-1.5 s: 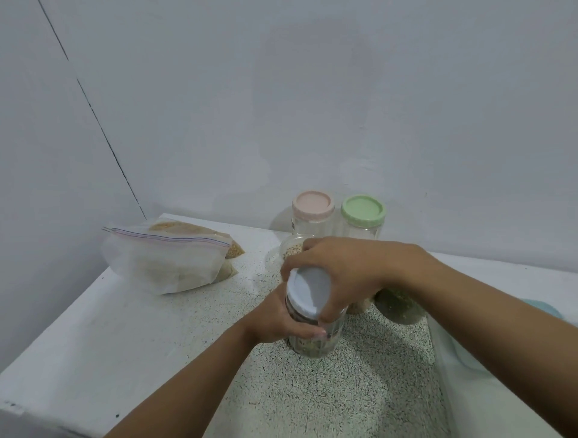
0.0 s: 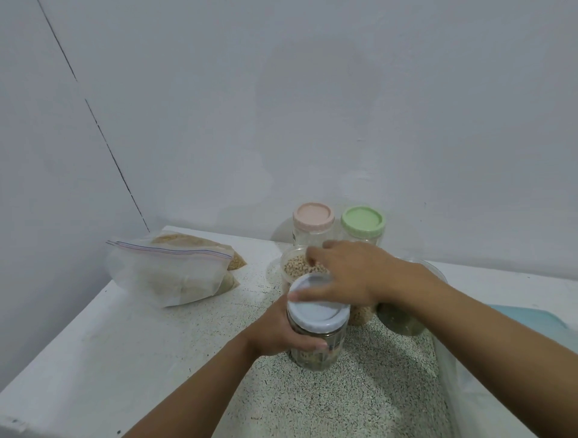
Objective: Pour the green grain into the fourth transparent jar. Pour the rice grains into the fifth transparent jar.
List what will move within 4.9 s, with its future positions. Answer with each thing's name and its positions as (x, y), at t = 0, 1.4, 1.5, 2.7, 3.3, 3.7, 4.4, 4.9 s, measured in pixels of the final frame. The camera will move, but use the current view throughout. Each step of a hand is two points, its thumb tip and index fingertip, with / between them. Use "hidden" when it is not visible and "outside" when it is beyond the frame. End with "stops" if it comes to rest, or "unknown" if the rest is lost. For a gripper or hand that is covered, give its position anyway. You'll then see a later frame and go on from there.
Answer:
clear labeled jar of green grain: (317, 341) (317, 351) (316, 350) (370, 274) (434, 211) (411, 243) (405, 250) (405, 249)
pale blue jar lid: (318, 303) (313, 304) (314, 302) (378, 213) (438, 170) (412, 212) (403, 226) (411, 227)
left hand: (327, 336)/(325, 286) (317, 334)/(319, 287) (317, 333)/(320, 287) (344, 190)/(366, 215) (428, 145)/(431, 172) (404, 194)/(389, 211) (378, 199)/(374, 200) (349, 201)/(348, 209)
right hand: (289, 295)/(310, 272) (292, 319)/(294, 287) (293, 316)/(296, 283) (365, 232)/(372, 202) (430, 182)/(453, 151) (405, 223)/(421, 196) (399, 221)/(406, 201) (358, 238)/(362, 202)

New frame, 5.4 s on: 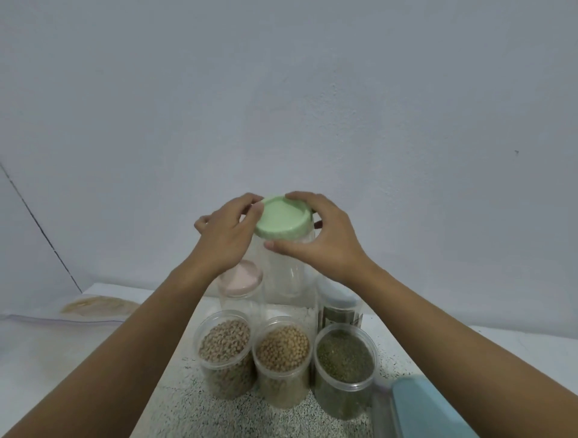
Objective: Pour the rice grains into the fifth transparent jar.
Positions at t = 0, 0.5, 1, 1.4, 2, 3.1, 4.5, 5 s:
clear empty plastic jar: (286, 266) (207, 323) (154, 415) (154, 437) outside outside outside (162, 437)
light green jar lid: (283, 218) (195, 260) (144, 365) (137, 392) (126, 398) (118, 403) (119, 401) (121, 398)
left hand: (257, 197)/(268, 206) (174, 233)/(198, 258) (126, 393)/(168, 336) outside/(181, 344) outside/(173, 353) outside/(161, 375) outside/(179, 383) outside/(184, 376)
right hand: (266, 243)/(286, 198) (186, 287)/(208, 250) (145, 405)/(147, 329) (107, 431)/(135, 356) (94, 432)/(118, 382) (104, 436)/(100, 412) (101, 437)/(116, 382) (104, 427)/(127, 363)

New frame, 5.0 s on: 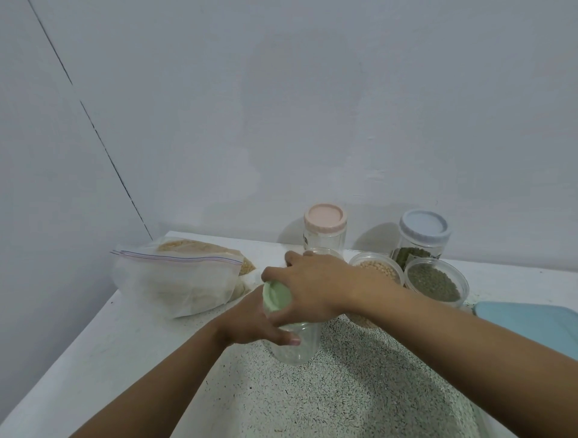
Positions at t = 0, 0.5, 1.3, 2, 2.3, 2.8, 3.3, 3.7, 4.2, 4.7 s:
clear empty plastic jar: (294, 336) (293, 336) (299, 326) (312, 327) (315, 328) (317, 329) (312, 311) stops
light green jar lid: (281, 297) (280, 300) (356, 306) (358, 354) (363, 354) stops
zip bag of pale rice grains: (178, 284) (178, 284) (178, 284) (178, 284) (178, 284) (178, 284) (178, 284) (178, 284) (184, 274) (161, 263)
left hand: (298, 340)/(303, 292) (301, 337)/(304, 291) (309, 341)/(312, 287) (325, 345)/(321, 289) (329, 349)/(318, 290) (329, 346)/(307, 286) (245, 295)/(246, 289) (182, 259)/(182, 258) (173, 260)/(180, 241) (164, 247)/(151, 247)
right hand: (265, 319)/(261, 279) (266, 326)/(258, 281) (341, 293)/(328, 281) (345, 338)/(330, 333) (344, 324)/(327, 312) (322, 274)/(311, 273) (280, 263)/(278, 267) (215, 259)/(220, 254) (212, 260)/(210, 243) (196, 243)/(189, 237)

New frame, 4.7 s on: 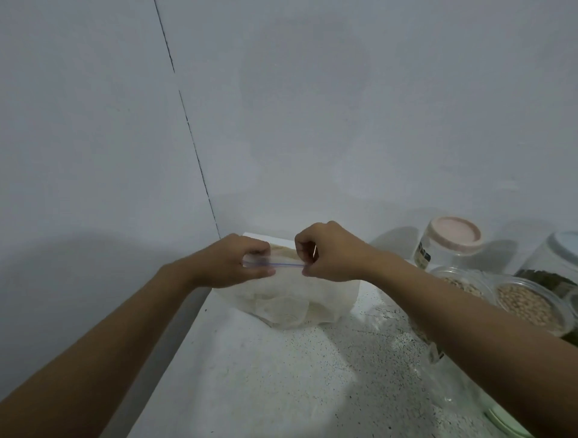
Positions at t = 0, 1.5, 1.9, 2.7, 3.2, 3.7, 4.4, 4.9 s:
zip bag of pale rice grains: (287, 293) (389, 391) (395, 392) (388, 391) (379, 369) (396, 377) (387, 380) (391, 370)
left hand: (276, 270)/(263, 270) (372, 292)/(371, 302) (367, 281)/(377, 300) (371, 295)/(371, 309) (306, 288)/(305, 313) (319, 320)/(311, 339) (329, 285)/(341, 279) (324, 290)/(327, 300)
right hand: (313, 268)/(310, 262) (369, 270)/(364, 282) (375, 294)/(371, 291) (366, 307)/(379, 299) (401, 300)/(396, 281) (370, 272)/(377, 287) (356, 276)/(368, 285) (364, 249)/(385, 256)

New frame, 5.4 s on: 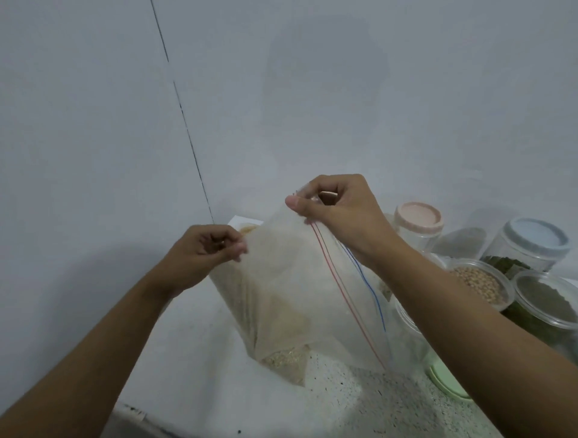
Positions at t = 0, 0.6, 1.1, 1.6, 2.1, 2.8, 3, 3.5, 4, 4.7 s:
zip bag of pale rice grains: (294, 296) (290, 282) (298, 284) (300, 286) (300, 283) (302, 224) (304, 209) (323, 188) (343, 183) (377, 191)
left hand: (252, 247)/(246, 254) (237, 228)/(237, 240) (226, 240)/(226, 248) (226, 249)/(232, 248) (217, 234)/(221, 241) (210, 154)/(211, 157) (210, 136)/(211, 138) (220, 98)/(224, 102) (237, 84)/(241, 88) (264, 73)/(275, 79)
right hand: (288, 200)/(296, 208) (293, 182)/(296, 192) (305, 186)/(307, 191) (305, 208)/(306, 201) (313, 203)/(315, 199) (351, 145)/(356, 139) (370, 127)/(375, 121) (416, 91)/(423, 86) (460, 76)/(460, 74) (536, 97)/(530, 98)

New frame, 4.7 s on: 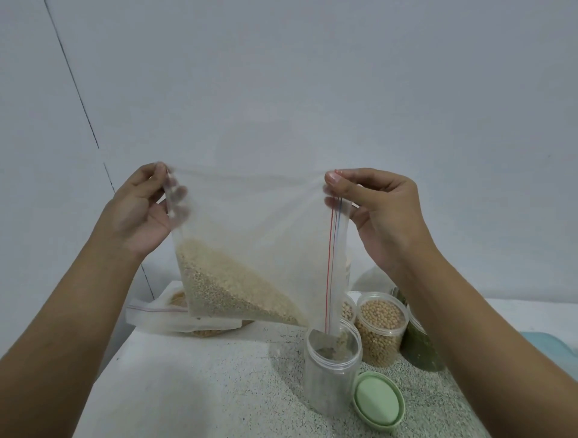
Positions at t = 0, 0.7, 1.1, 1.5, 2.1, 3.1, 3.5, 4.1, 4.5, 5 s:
zip bag of pale rice grains: (257, 248) (269, 245) (275, 242) (275, 240) (276, 238) (276, 238) (277, 239) stops
left hand: (167, 165)/(171, 171) (180, 153)/(182, 158) (185, 146)/(187, 152) (188, 140)/(191, 146) (194, 134)/(195, 140) (196, 137)/(195, 144) (196, 136)/(196, 143) (199, 135)/(200, 143) (201, 132)/(202, 141) (201, 129)/(199, 135)
right hand: (331, 181)/(332, 180) (349, 181)/(351, 178) (356, 181)/(354, 179) (359, 181)/(358, 176) (364, 185)/(366, 183) (361, 192)/(364, 190) (362, 192)/(366, 192) (364, 195)/(368, 195) (368, 195)/(372, 195) (371, 191)/(373, 191)

